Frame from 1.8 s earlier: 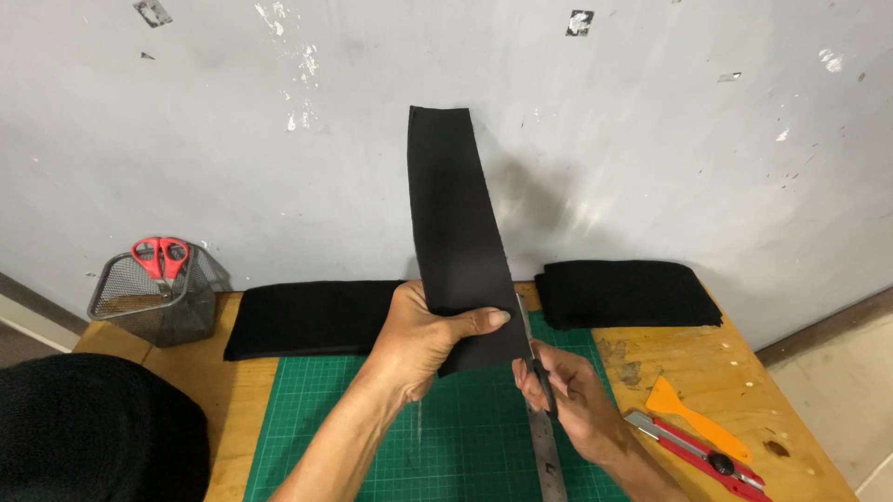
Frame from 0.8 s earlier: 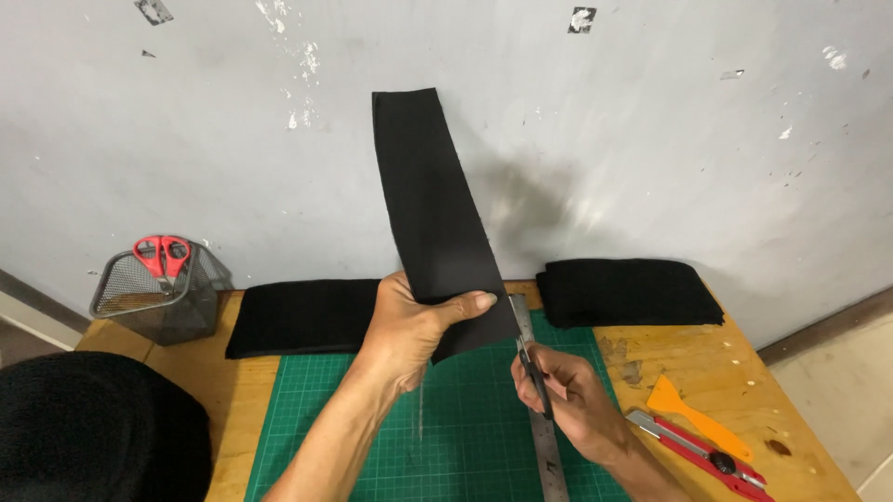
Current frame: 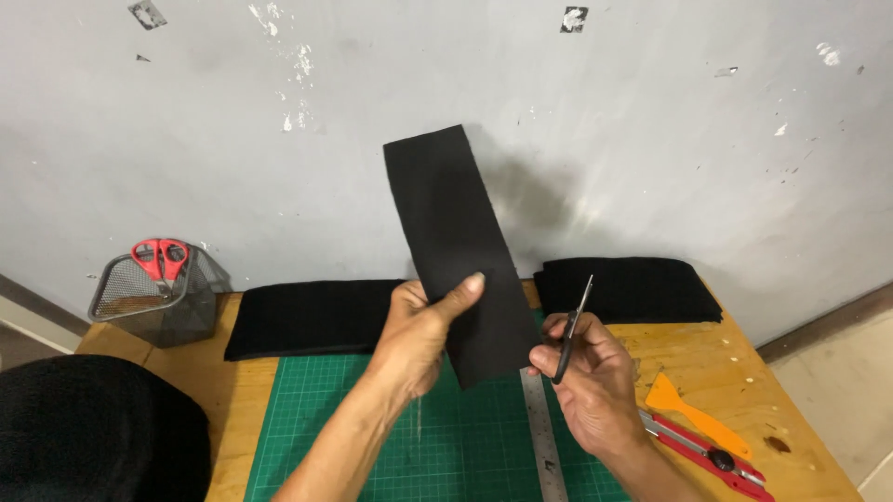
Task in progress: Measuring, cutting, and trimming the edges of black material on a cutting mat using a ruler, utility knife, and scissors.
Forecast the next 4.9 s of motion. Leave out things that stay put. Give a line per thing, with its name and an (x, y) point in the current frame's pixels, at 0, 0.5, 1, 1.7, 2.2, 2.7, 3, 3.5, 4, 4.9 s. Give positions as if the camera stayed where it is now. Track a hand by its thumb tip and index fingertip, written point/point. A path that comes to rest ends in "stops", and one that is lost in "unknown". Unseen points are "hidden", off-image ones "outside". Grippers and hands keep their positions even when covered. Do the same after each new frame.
black rectangular fabric strip: (456, 251) (447, 259) (449, 261) (454, 266) (461, 273) (465, 275) (470, 280) (444, 259) (463, 269) (462, 295)
black-handled scissors: (572, 328) (552, 324) (537, 358) (537, 357) (537, 355) (535, 351) (534, 349) (533, 360) (546, 344) (536, 354)
left hand: (481, 278)/(487, 277) (488, 301)/(473, 277) (486, 300)/(469, 276) (491, 305)/(473, 276) (496, 311)/(482, 288) (500, 315)/(486, 292) (502, 320)/(492, 301) (486, 300)/(470, 277) (504, 310)/(487, 292) (487, 302)/(470, 271)
right hand: (535, 354)/(553, 336) (558, 339)/(548, 369) (524, 376)/(530, 396) (544, 376)/(532, 398) (543, 369)/(510, 376) (540, 365)/(541, 399) (528, 360)/(516, 373) (522, 369)/(526, 396) (518, 369)/(527, 356) (538, 368)/(512, 376)

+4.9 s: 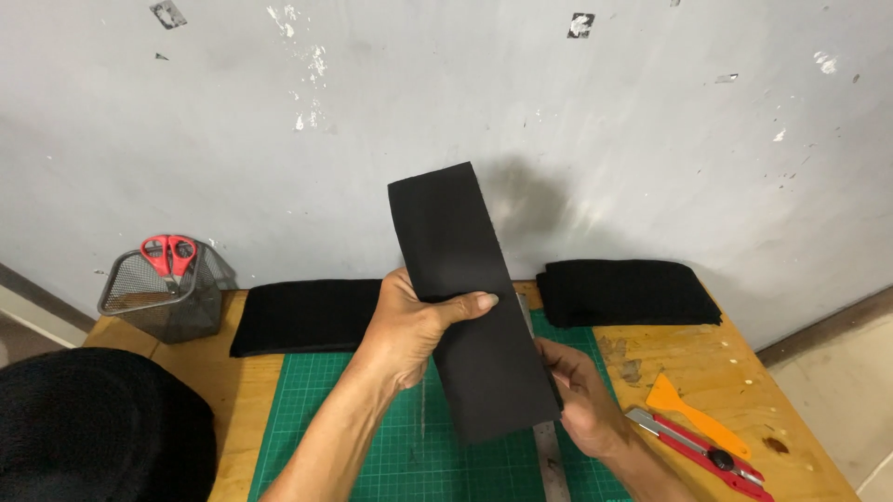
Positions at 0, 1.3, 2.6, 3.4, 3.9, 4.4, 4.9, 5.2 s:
black rectangular fabric strip: (469, 294) (482, 310) (473, 300) (473, 331) (482, 339) (486, 348) (492, 356) (492, 355)
black-handled scissors: (540, 354) (539, 350) (543, 343) (553, 334) (536, 347) (538, 356) stops
left hand: (494, 301)/(476, 272) (507, 319)/(498, 298) (500, 306)/(484, 282) (485, 295)/(471, 272) (491, 300)/(476, 273) (498, 310)/(486, 285) (504, 316)/(492, 295) (504, 315)/(492, 291)
right hand: (543, 367)/(516, 376) (534, 361)/(509, 371) (544, 356)/(536, 379) (546, 344)/(553, 375) (529, 362)/(509, 375) (530, 364)/(497, 352) (533, 367)/(498, 348) (525, 359)/(520, 380)

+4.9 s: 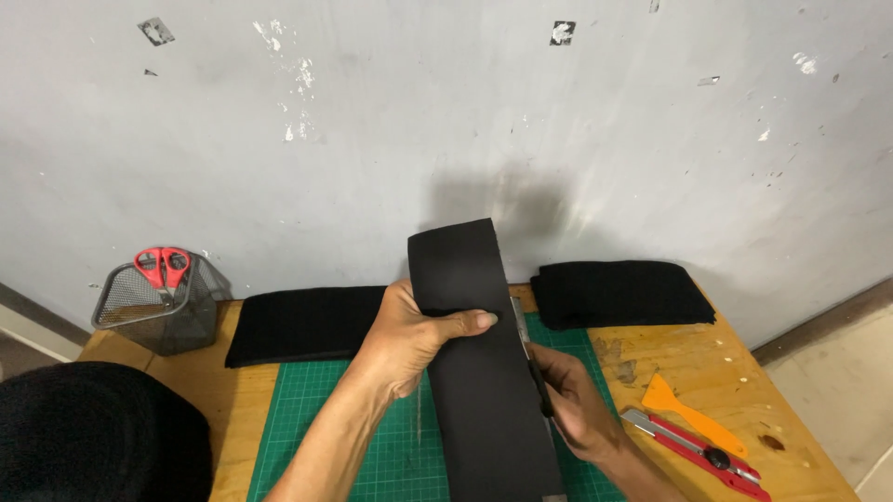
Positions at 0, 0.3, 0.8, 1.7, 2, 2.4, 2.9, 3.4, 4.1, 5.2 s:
black rectangular fabric strip: (483, 360) (483, 359) (482, 359) (475, 368) (481, 377) (487, 379) (486, 387) (475, 387) (483, 391) (492, 395)
black-handled scissors: (530, 357) (532, 357) (534, 345) (528, 353) (530, 356) (531, 354) (531, 357) (522, 375) (527, 358) (530, 354)
left hand: (494, 320)/(482, 299) (494, 318)/(483, 295) (494, 317)/(481, 292) (475, 300)/(456, 278) (487, 308)/(472, 289) (488, 308)/(474, 286) (493, 315)/(481, 298) (478, 301)/(455, 287) (483, 301)/(456, 291) (491, 306)/(464, 298)
right hand: (525, 369)/(491, 352) (517, 361)/(513, 383) (529, 356)/(510, 368) (522, 362)/(522, 384) (522, 363)/(505, 379) (522, 369)/(491, 354) (517, 363)/(520, 389) (503, 403)/(524, 391) (517, 366)/(510, 388) (521, 364)/(503, 366)

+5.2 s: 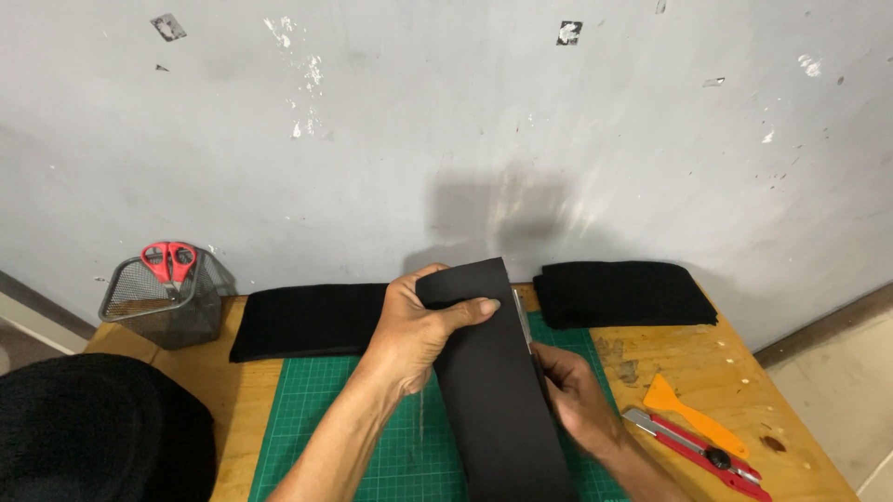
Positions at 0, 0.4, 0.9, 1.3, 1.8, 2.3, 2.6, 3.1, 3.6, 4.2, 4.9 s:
black rectangular fabric strip: (495, 393) (498, 398) (498, 400) (501, 399) (502, 403) (503, 404) (500, 404) (501, 396) (499, 397) (395, 330) (469, 356)
black-handled scissors: (533, 353) (534, 352) (536, 352) (536, 349) (537, 347) (538, 346) (538, 349) (536, 347) (532, 347) (652, 297) (550, 275)
left hand: (495, 304)/(468, 297) (501, 306)/(474, 304) (506, 312)/(478, 309) (508, 311)/(483, 309) (512, 315)/(489, 313) (512, 312)/(493, 314) (511, 311)/(490, 315) (501, 300)/(477, 305) (502, 305)/(477, 304) (374, 234)/(361, 244) (464, 265)/(447, 287)
right hand: (524, 363)/(506, 365) (526, 361)/(496, 353) (528, 361)/(497, 350) (527, 361)/(504, 359) (524, 355)/(516, 378) (527, 352)/(525, 380) (531, 360)/(500, 345) (530, 359)/(508, 372) (519, 356)/(504, 373) (638, 309)/(604, 307) (520, 311)/(548, 273)

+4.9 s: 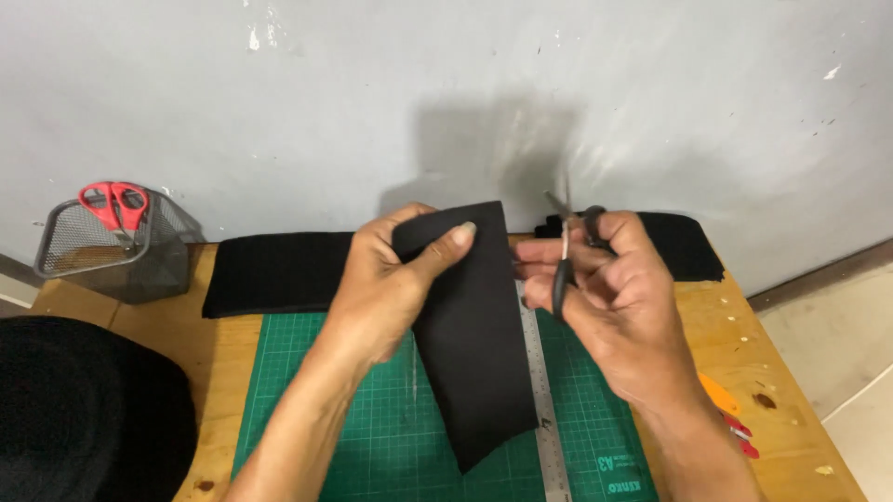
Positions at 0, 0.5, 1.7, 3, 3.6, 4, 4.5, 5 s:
black rectangular fabric strip: (472, 339) (527, 324) (637, 278) (517, 350) (441, 317) (415, 321) (416, 338) (417, 336)
black-handled scissors: (569, 244) (584, 232) (775, 215) (650, 215) (589, 259) (528, 293) (527, 307) (530, 314)
left hand: (469, 231)/(448, 256) (346, 186)/(369, 191) (418, 210)/(445, 242) (513, 279)/(519, 292) (449, 221)/(453, 259) (428, 221)/(434, 258) (436, 238)/(445, 263) (435, 239)/(440, 268)
right hand: (531, 286)/(567, 241) (554, 275)/(600, 234) (706, 251)/(723, 242) (607, 264)/(651, 224) (577, 287)/(566, 273) (544, 298)/(543, 338) (505, 319)/(537, 342) (509, 329)/(519, 343)

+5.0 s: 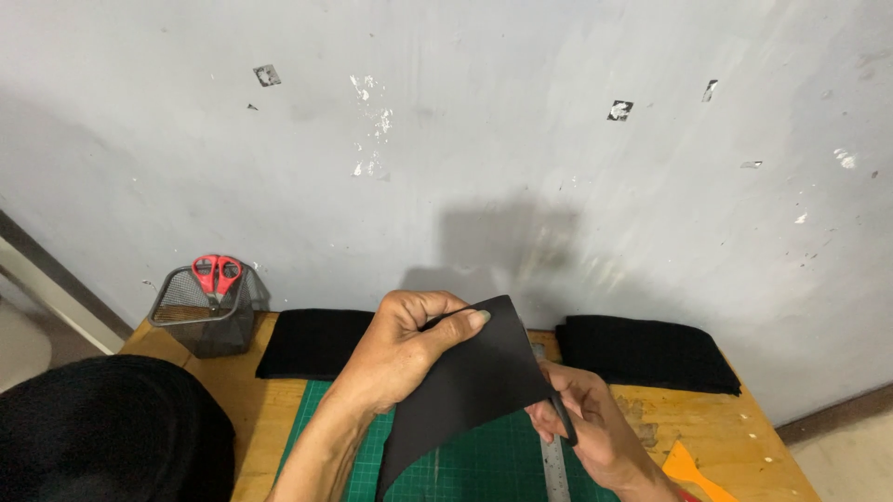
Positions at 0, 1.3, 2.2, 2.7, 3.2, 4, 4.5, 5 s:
black rectangular fabric strip: (460, 393) (462, 399) (454, 381) (497, 375) (524, 413) (490, 401) (489, 407) (501, 425)
black-handled scissors: (553, 389) (549, 389) (568, 342) (633, 334) (630, 343) (551, 364) (544, 369) (553, 368)
left hand: (481, 316)/(483, 340) (490, 326)/(485, 353) (473, 297)/(460, 332) (498, 308)/(487, 340) (542, 355)/(516, 350) (518, 326)/(509, 328) (522, 333)/(520, 315) (524, 331)/(509, 338)
right hand: (535, 399)/(542, 416) (538, 388)/(560, 421) (559, 359)/(557, 389) (588, 354)/(595, 337) (589, 354)/(580, 349) (543, 375)/(537, 405) (539, 372)/(534, 413) (524, 388)/(547, 366)

